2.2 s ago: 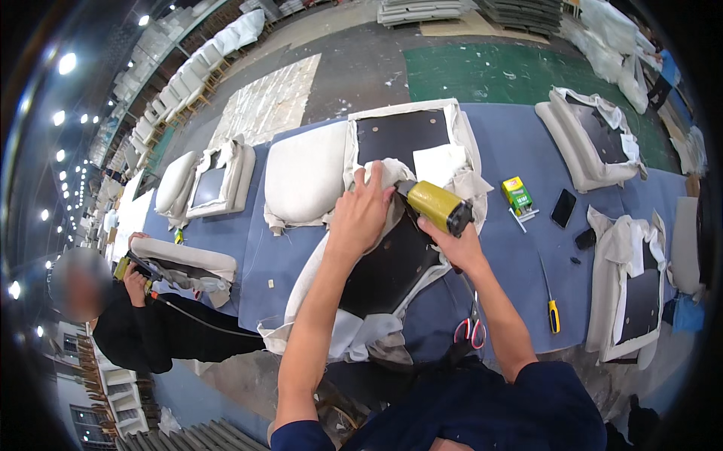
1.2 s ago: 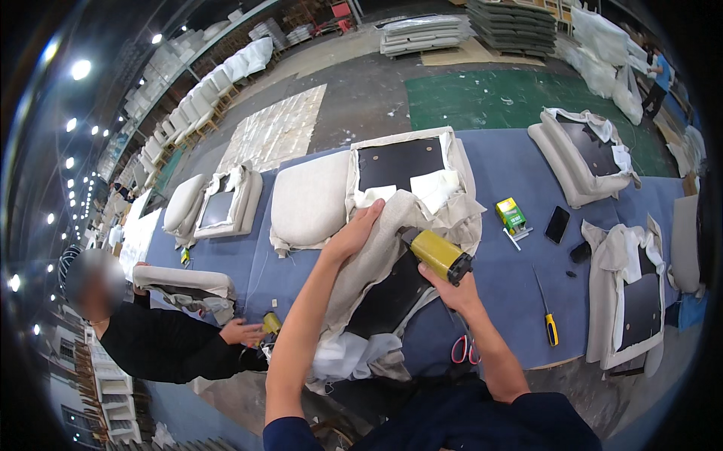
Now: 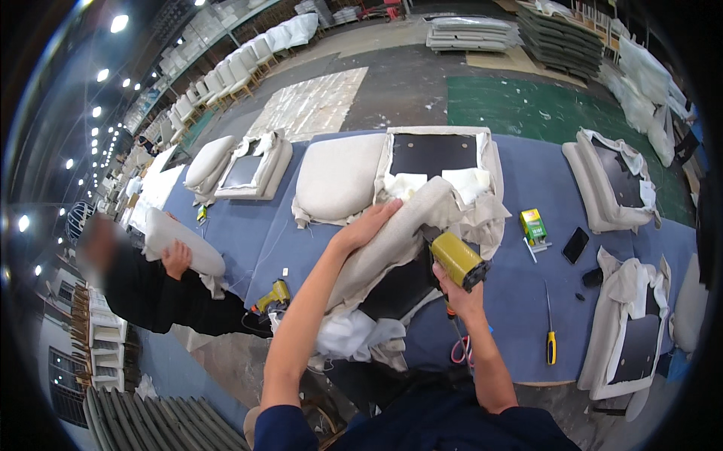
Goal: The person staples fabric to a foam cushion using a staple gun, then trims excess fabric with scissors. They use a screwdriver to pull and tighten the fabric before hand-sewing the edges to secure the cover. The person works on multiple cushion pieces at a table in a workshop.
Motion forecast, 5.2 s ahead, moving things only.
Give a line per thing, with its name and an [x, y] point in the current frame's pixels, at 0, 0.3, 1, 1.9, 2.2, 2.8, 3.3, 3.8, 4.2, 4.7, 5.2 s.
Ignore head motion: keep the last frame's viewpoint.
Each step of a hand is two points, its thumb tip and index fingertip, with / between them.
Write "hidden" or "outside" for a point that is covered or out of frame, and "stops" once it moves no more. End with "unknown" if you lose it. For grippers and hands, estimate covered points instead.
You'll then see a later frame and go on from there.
beige fabric seat cushion with black base: [386, 265] [381, 262] [385, 275] [385, 269] [384, 266] [370, 277] [381, 277] [380, 291] [389, 298] [400, 300] [406, 301]
yellow pneumatic staple gun: [456, 260] [441, 248] [449, 280] [428, 290] [422, 305] [421, 305] [404, 329] [525, 314] [525, 334] stops
left hand: [399, 204]/[401, 207] [395, 225]/[388, 197] [399, 253]/[407, 209] [378, 271]/[384, 224] [370, 278]/[389, 223] [364, 283]/[361, 245] [356, 302]/[362, 251] [366, 330]/[338, 304] [366, 337]/[339, 312] [369, 346]/[345, 319] [319, 328]/[339, 320]
right hand: [434, 266]/[438, 259] [421, 259]/[427, 251] [426, 289]/[431, 282] [405, 304]/[410, 294] [403, 316]/[406, 302] [394, 316]/[399, 311] [386, 342]/[390, 321] [521, 327]/[532, 308] [467, 329]/[470, 315] [453, 313]/[460, 309] [491, 229]/[494, 206]

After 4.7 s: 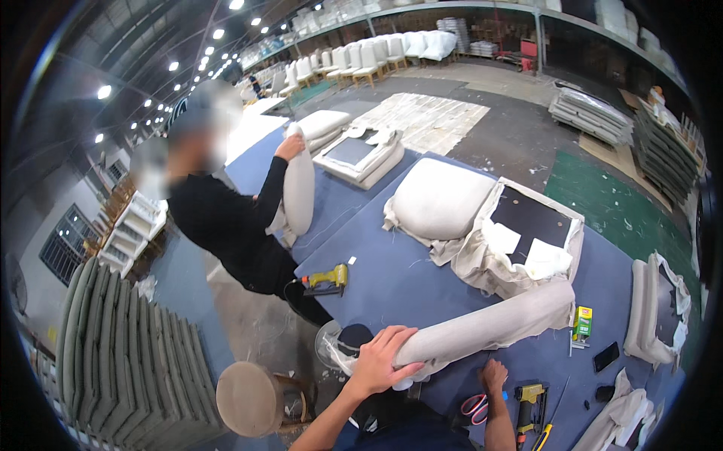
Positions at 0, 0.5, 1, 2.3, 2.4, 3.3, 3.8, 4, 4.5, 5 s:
beige fabric seat cushion with black base: [469, 333] [473, 335] [473, 368] [424, 342] [425, 339] [435, 334] [433, 334] [431, 338] [423, 333] [466, 313]
left hand: [421, 361]/[413, 328] [383, 325]/[401, 326] [395, 372]/[405, 359] [427, 348]/[440, 324] [428, 347]/[442, 323] [425, 346]/[441, 323] [423, 350]/[439, 329] [423, 342]/[439, 322] [336, 306]/[340, 307] [317, 300]/[307, 283]
right hand: [479, 368]/[487, 367] [567, 304]/[576, 286] [581, 335]/[583, 326] [468, 376]/[481, 366] [464, 369]/[481, 361] [437, 326]/[440, 302] [476, 328]/[487, 310] [481, 345]/[486, 342] [495, 340]/[483, 351] [528, 295]/[523, 296]

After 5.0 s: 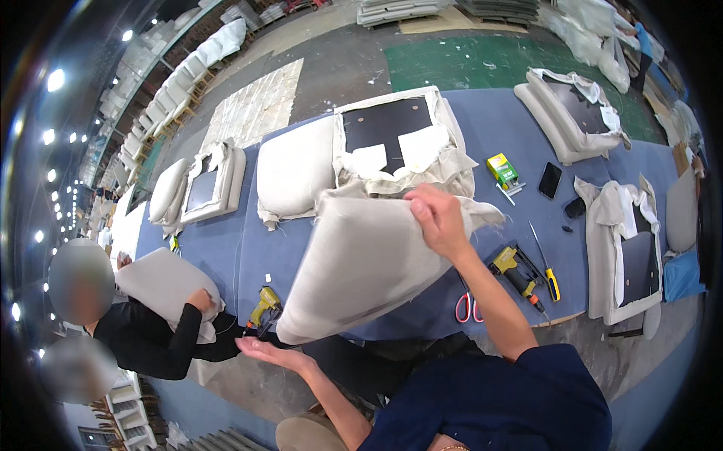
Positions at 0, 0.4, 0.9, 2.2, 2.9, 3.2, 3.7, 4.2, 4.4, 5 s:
beige fabric seat cushion with black base: [367, 262] [354, 270] [359, 250] [376, 248] [365, 285] [384, 297] [375, 291] [391, 272] [372, 258] [301, 308]
long thin metal needle: [453, 263] [453, 262] [451, 261] [428, 169] [482, 274] [486, 299] [504, 297] [492, 284] [487, 278] [469, 258]
left hand: [252, 346]/[238, 336] [315, 236]/[300, 213] [328, 202]/[313, 184] [393, 167]/[368, 133] [324, 190]/[276, 178] [365, 254]/[392, 181] [307, 277]/[326, 242] [364, 347]/[336, 320] [366, 346]/[332, 324] [352, 364]/[344, 358]
right hand: [412, 200]/[412, 202] [406, 202]/[399, 191] [457, 274]/[460, 268] [426, 171]/[416, 164] [482, 271]/[477, 269] [489, 295]/[482, 294] [501, 290]/[498, 288] [483, 270]/[479, 269] [466, 263]/[465, 262] [472, 263]/[472, 261]

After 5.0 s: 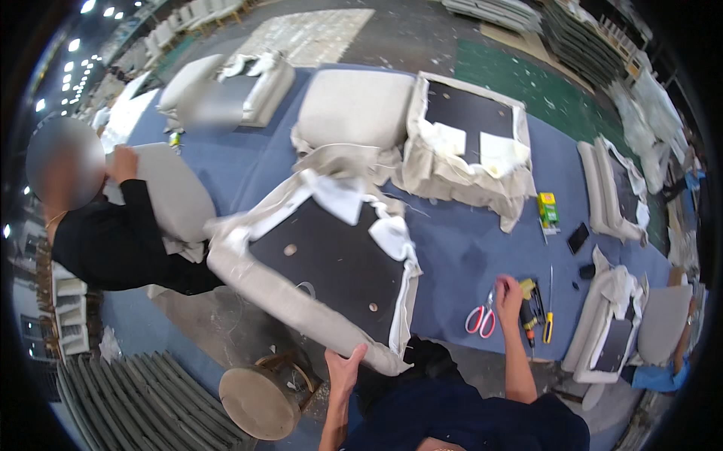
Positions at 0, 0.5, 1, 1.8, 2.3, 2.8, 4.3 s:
beige fabric seat cushion with black base: [322, 265] [359, 270] [356, 275] [350, 274] [362, 305] [376, 306] [372, 304]
red and white handled scissors: [482, 317] [482, 317] [482, 317] [468, 356] [428, 388] [411, 399] [410, 386]
long thin metal needle: [502, 277] [499, 247] stops
left hand: [363, 346]/[353, 336] [397, 344]/[402, 340] [347, 333]/[352, 325] [332, 315]/[329, 312] [410, 360]/[407, 358] [393, 365]/[397, 360] [391, 360]/[389, 362]
right hand: [501, 283]/[500, 281] [511, 268]/[513, 245] [484, 325]/[497, 314] [465, 358]/[475, 342] [428, 383]/[417, 386] [409, 392]/[398, 406] [410, 369]/[403, 389]

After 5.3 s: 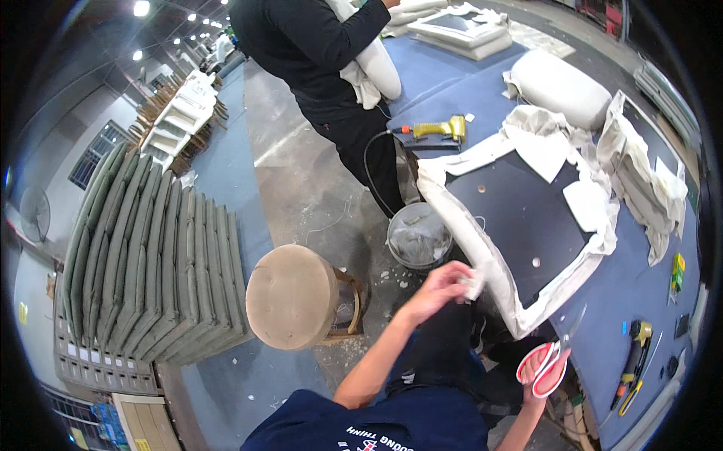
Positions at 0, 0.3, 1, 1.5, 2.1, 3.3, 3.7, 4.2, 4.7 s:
beige fabric seat cushion with black base: [520, 223] [520, 223] [516, 215] [515, 215] [516, 220] [596, 286] [612, 304] [608, 292] [610, 289]
red and white handled scissors: [548, 361] [556, 381] [559, 374] [605, 327] [613, 324] stops
small beige fabric scrap: hidden hidden [535, 326] [507, 287] hidden hidden hidden hidden hidden
left hand: [468, 288]/[471, 277] [439, 242]/[434, 222] [524, 324]/[525, 319] [513, 297]/[517, 291] [441, 170]/[429, 169] [577, 338]/[582, 335] [565, 338]/[573, 335] [574, 331]/[571, 327] [573, 334]/[576, 329]
right hand: [569, 349]/[542, 363] [577, 372]/[552, 375] [577, 362]/[555, 372] [604, 321]/[603, 333] [534, 317]/[530, 315] [564, 346]/[574, 339] [563, 347]/[576, 340] [565, 340]/[571, 337] [564, 339]/[575, 335]

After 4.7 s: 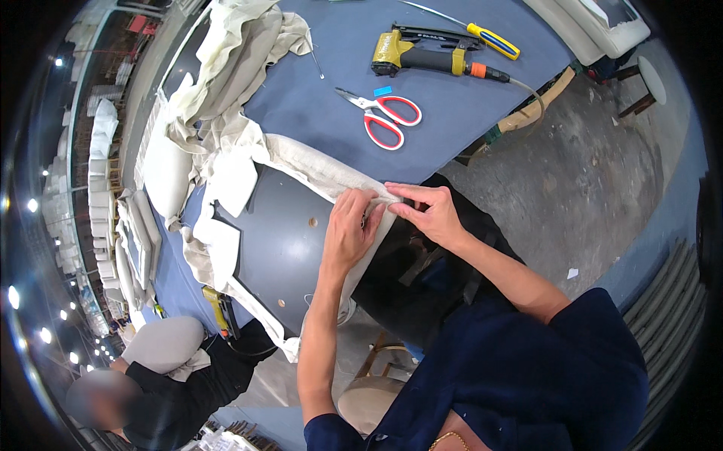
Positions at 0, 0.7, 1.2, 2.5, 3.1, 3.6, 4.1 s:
beige fabric seat cushion with black base: [282, 231] [287, 201] [277, 225] [294, 230] [273, 257] [263, 263] [270, 258]
yellow pneumatic staple gun: [425, 54] [425, 54] [425, 54] [425, 54] [418, 55] [450, 101] [435, 186]
left hand: [383, 204]/[376, 202] [388, 194]/[378, 203] [383, 190]/[377, 192] [376, 180]/[365, 188] [382, 181]/[372, 178] [386, 175]/[378, 169] [386, 168]/[381, 165]
right hand: [393, 210]/[391, 187] [396, 204]/[393, 188] [394, 197]/[389, 186] [383, 184]/[377, 172] [416, 78]/[411, 46] [433, 119]/[439, 102] [424, 207]/[425, 187]

